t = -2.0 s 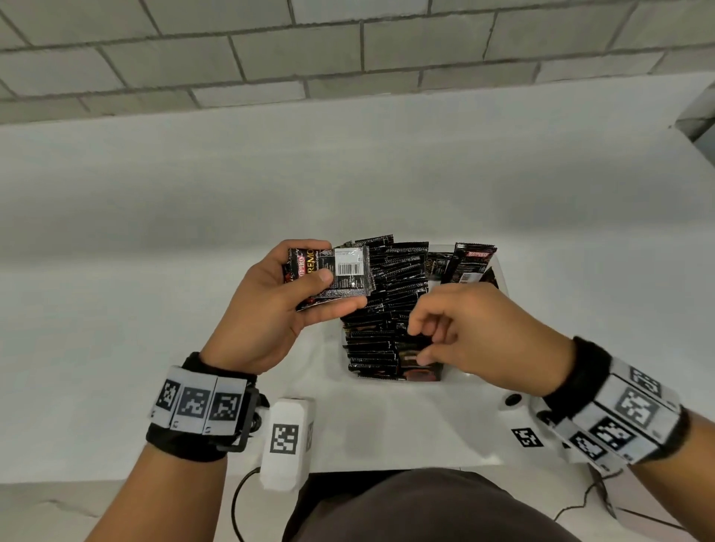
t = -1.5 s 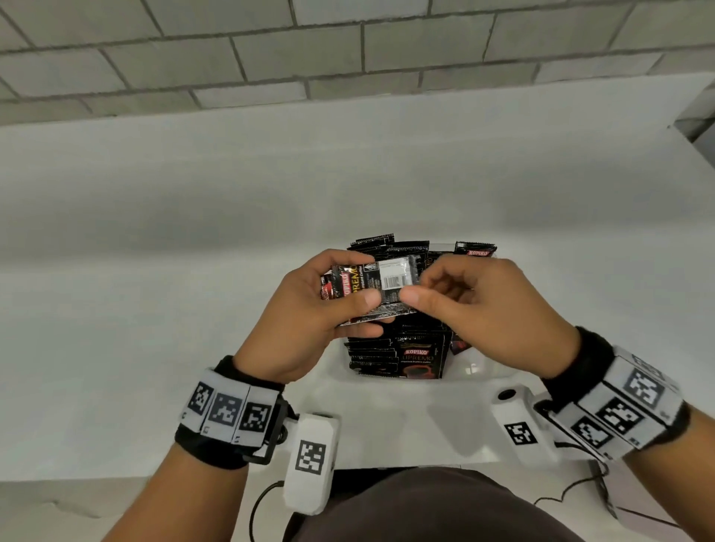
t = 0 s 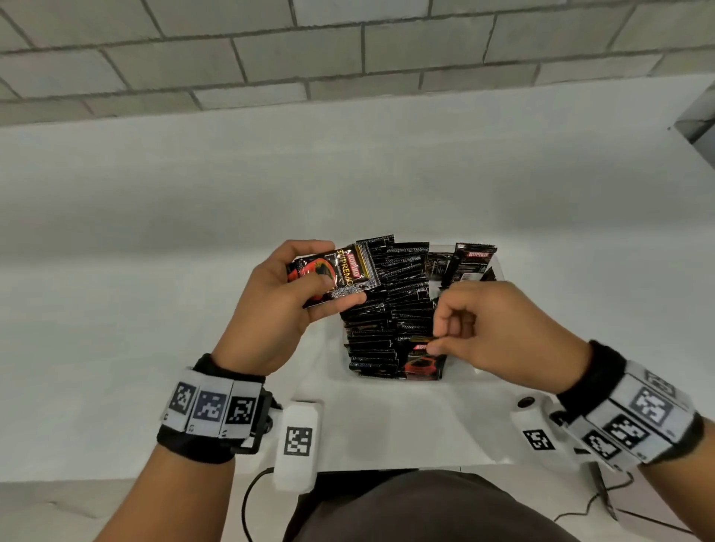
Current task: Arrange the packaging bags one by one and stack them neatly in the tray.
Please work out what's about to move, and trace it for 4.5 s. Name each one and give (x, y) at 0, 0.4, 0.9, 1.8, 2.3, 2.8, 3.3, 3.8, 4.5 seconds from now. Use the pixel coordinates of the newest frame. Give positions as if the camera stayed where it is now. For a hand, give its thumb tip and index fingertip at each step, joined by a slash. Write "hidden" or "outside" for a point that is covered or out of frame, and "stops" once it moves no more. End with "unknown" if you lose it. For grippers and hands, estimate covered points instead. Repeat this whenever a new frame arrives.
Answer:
small stack of black coffee sachets: (330, 276) (344, 286) (353, 291) (339, 287) (351, 282) (402, 303) (444, 360) (417, 367) (419, 364)
black coffee sachet: (338, 270) (355, 281) (392, 286) (437, 344) (422, 363) (422, 365) hidden hidden hidden
left hand: (329, 284)/(336, 253) (340, 304)/(353, 264) (375, 308)/(377, 263) (334, 295)/(350, 263) (341, 290)/(346, 270) (392, 318)/(375, 301) (385, 387)/(384, 377) (371, 368)/(382, 367) (357, 356)/(367, 336)
right hand: (430, 353)/(444, 339) (427, 343)/(428, 336) (429, 283)/(434, 264) (442, 332)/(447, 323) (427, 358)/(438, 345) (426, 294)/(430, 286) (454, 349)/(457, 334) (426, 378)/(423, 363) (438, 362)/(448, 328)

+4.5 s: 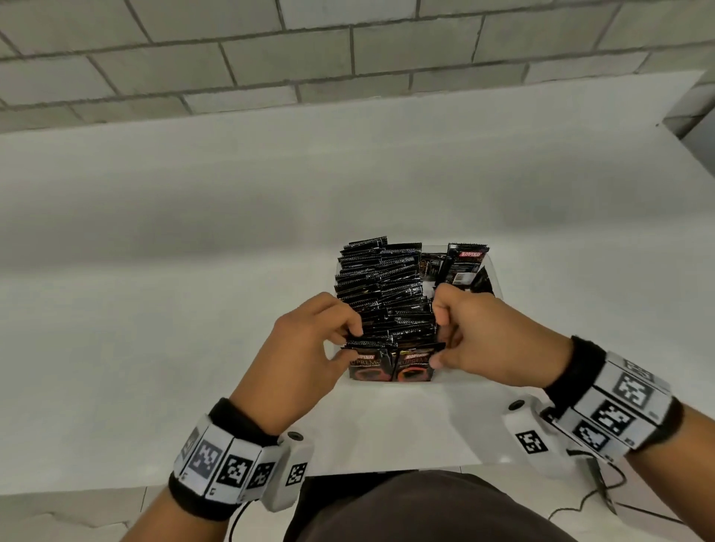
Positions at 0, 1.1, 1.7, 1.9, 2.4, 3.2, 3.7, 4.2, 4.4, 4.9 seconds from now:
thick stack of black coffee sachets: (448, 299) (448, 299) (453, 320) (454, 322) (462, 337) (410, 249) (356, 255) (359, 282) (377, 303) (399, 352)
bunch of black coffee sachets: (464, 265) (464, 265) (464, 265) (464, 265) (464, 265) (464, 265) (455, 278) (452, 279) (448, 286) (441, 289)
left hand: (352, 359)/(361, 339) (396, 400)/(337, 272) (390, 404)/(341, 271) (395, 401)/(405, 308) (404, 377)/(440, 353) (427, 272)/(428, 234) (361, 282)/(357, 191) (388, 294)/(380, 266) (381, 318)/(397, 304) (422, 381)/(428, 317)
right hand: (433, 363)/(442, 329) (417, 410)/(423, 310) (448, 312)/(440, 283) (451, 317)/(428, 291) (459, 338)/(436, 310) (411, 268)/(400, 231) (450, 277)/(442, 253) (449, 273)/(448, 259) (442, 283)/(445, 260) (442, 294)/(443, 265)

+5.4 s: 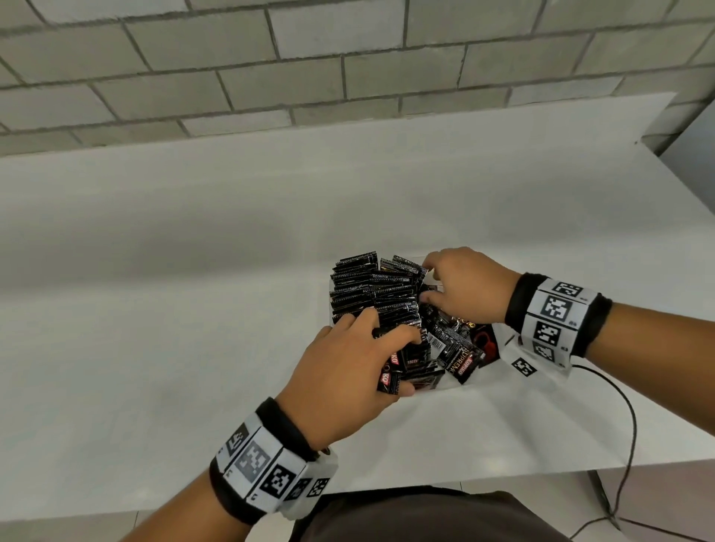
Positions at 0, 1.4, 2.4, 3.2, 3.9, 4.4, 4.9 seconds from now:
thick stack of black coffee sachets: (388, 374) (386, 370) (362, 319) (366, 300) (349, 299) (380, 296) (369, 314)
bunch of black coffee sachets: (430, 297) (431, 304) (473, 226) (462, 347) (457, 311) (380, 255) (376, 297)
left hand: (418, 382)/(420, 332) (411, 376)/(416, 328) (410, 327)/(396, 292) (367, 330)/(400, 276) (374, 328)/(372, 272) (354, 248)/(428, 267) (372, 282)/(415, 279)
right hand: (418, 296)/(426, 271) (429, 312)/(438, 284) (460, 231)/(481, 221) (437, 323)/(451, 289) (449, 321)/(440, 288) (384, 270)/(383, 236) (391, 316)/(367, 255)

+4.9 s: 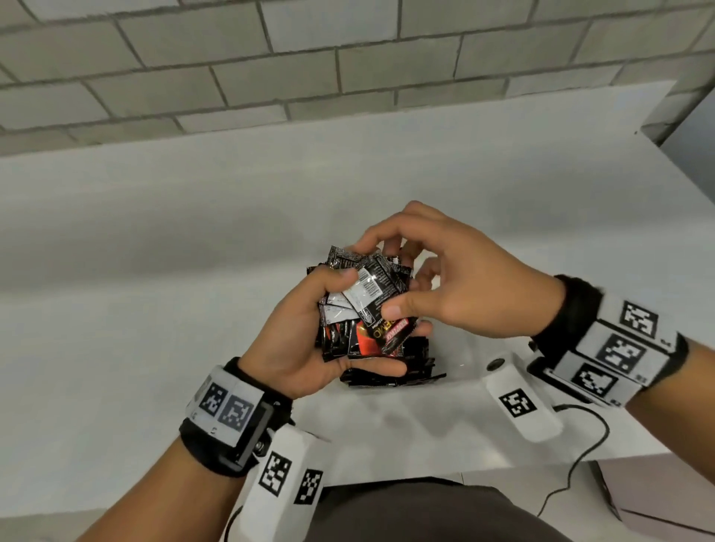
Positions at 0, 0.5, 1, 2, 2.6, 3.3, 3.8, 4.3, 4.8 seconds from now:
thick stack of black coffee sachets: (363, 307) (362, 306) (365, 299) (312, 296) (308, 299) (300, 299) (299, 314) (297, 316) (323, 290)
black coffee sachet: (378, 304) (416, 224) (406, 303) (428, 363) (405, 372) (402, 380) stops
black coffee sachet: hidden hidden hidden (328, 280) (322, 283) (314, 284) (307, 299) (307, 303) (342, 274)
left hand: (365, 275)/(409, 272) (369, 283)/(381, 260) (393, 304)/(387, 262) (328, 290)/(319, 254) (323, 297)/(315, 260) (319, 295)/(305, 261) (310, 308)/(301, 279) (310, 309)/(302, 281) (341, 291)/(329, 246)
right hand: (385, 309)/(360, 248) (430, 226)/(426, 210) (407, 294)/(401, 237) (432, 372)/(440, 354) (418, 378)/(410, 377) (422, 390)/(428, 343) (420, 390)/(435, 383) (425, 317)/(423, 317) (374, 277)/(382, 274)

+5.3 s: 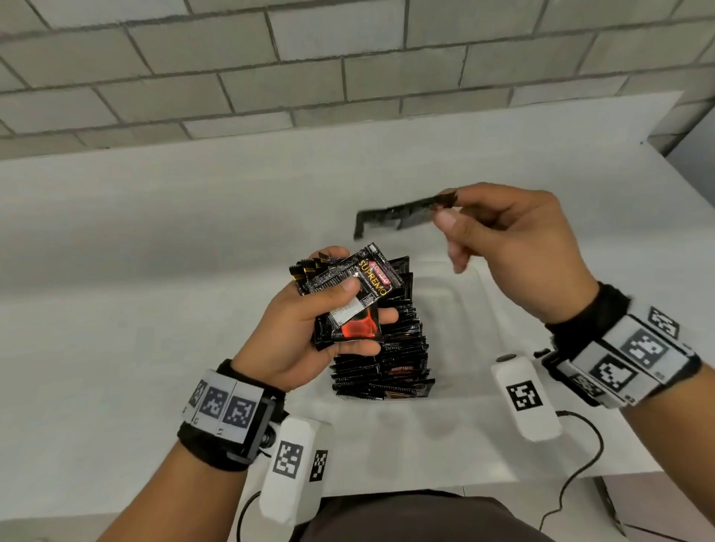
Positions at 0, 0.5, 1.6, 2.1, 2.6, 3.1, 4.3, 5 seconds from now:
thick stack of black coffee sachets: (342, 297) (323, 292) (321, 293) (332, 296) (328, 299) (320, 300) (341, 294) (324, 297)
black coffee sachet: (402, 215) (440, 248) (426, 275) (423, 276) hidden hidden hidden hidden
black coffee sachet: (362, 280) (336, 278) (334, 282) (391, 250) (425, 272) (429, 274) hidden hidden
black coffee sachet: hidden hidden hidden (345, 299) (342, 300) (335, 300) (416, 263) (425, 277)
black coffee sachet: hidden hidden hidden hidden hidden hidden (364, 293) (342, 292)
left hand: (355, 283)/(360, 258) (338, 284)/(332, 253) (336, 292)/(330, 257) (343, 262)/(348, 251) (347, 286)/(346, 256) (339, 290)/(337, 258) (361, 303)/(380, 281) (336, 301)/(354, 283)
right hand: (443, 220)/(436, 207) (455, 238)/(460, 217) (422, 257)/(425, 239) (419, 243)/(410, 239) (441, 263)/(448, 247) (437, 265)/(437, 258) (429, 261)/(427, 240) (437, 263)/(441, 260)

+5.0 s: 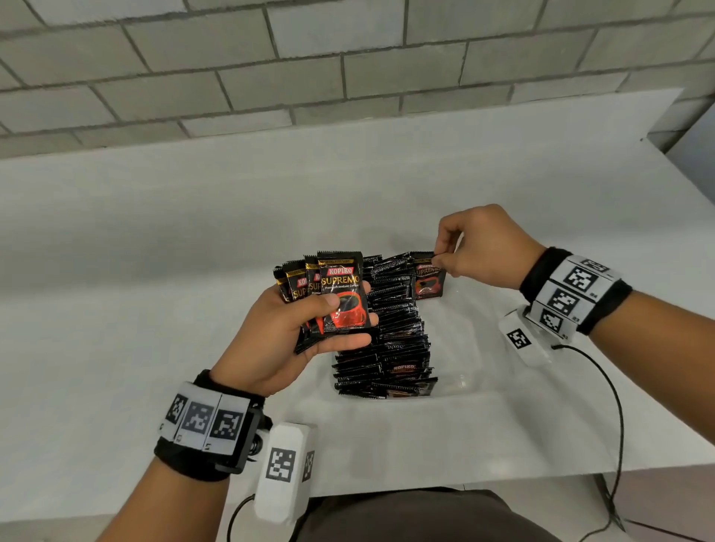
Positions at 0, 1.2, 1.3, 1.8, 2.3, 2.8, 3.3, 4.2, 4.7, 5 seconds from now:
thick stack of black coffee sachets: (326, 296) (337, 299) (347, 296) (334, 287) (315, 295) (332, 295) (349, 295) (333, 292) (351, 288) (326, 286)
black coffee sachet: (428, 276) (434, 293) (434, 293) (434, 293) hidden hidden hidden hidden hidden hidden
black coffee sachet: (344, 292) (356, 294) (366, 294) (394, 269) (434, 289) (430, 291) (436, 300) hidden hidden hidden
black coffee sachet: hidden hidden hidden (337, 284) (327, 290) (351, 288) (404, 288) (429, 293) (435, 299) hidden
black coffee sachet: hidden hidden hidden hidden hidden hidden (358, 295) (352, 290) (400, 290) (442, 289)
left hand: (338, 300)/(356, 282) (348, 301)/(360, 282) (359, 301)/(370, 280) (372, 300)/(368, 262) (326, 288)/(346, 249) (345, 297)/(362, 285) (375, 292)/(388, 279) (344, 301)/(356, 282) (377, 302)/(386, 281) (333, 302)/(357, 279)
right hand: (438, 261)/(442, 259) (417, 257)/(432, 248) (395, 254)/(405, 249) (412, 254)/(412, 254) (443, 278)/(444, 272) (437, 278)/(443, 267) (410, 266)/(408, 254) (436, 284)/(433, 272) (403, 270)/(403, 260) (450, 267)/(449, 264)

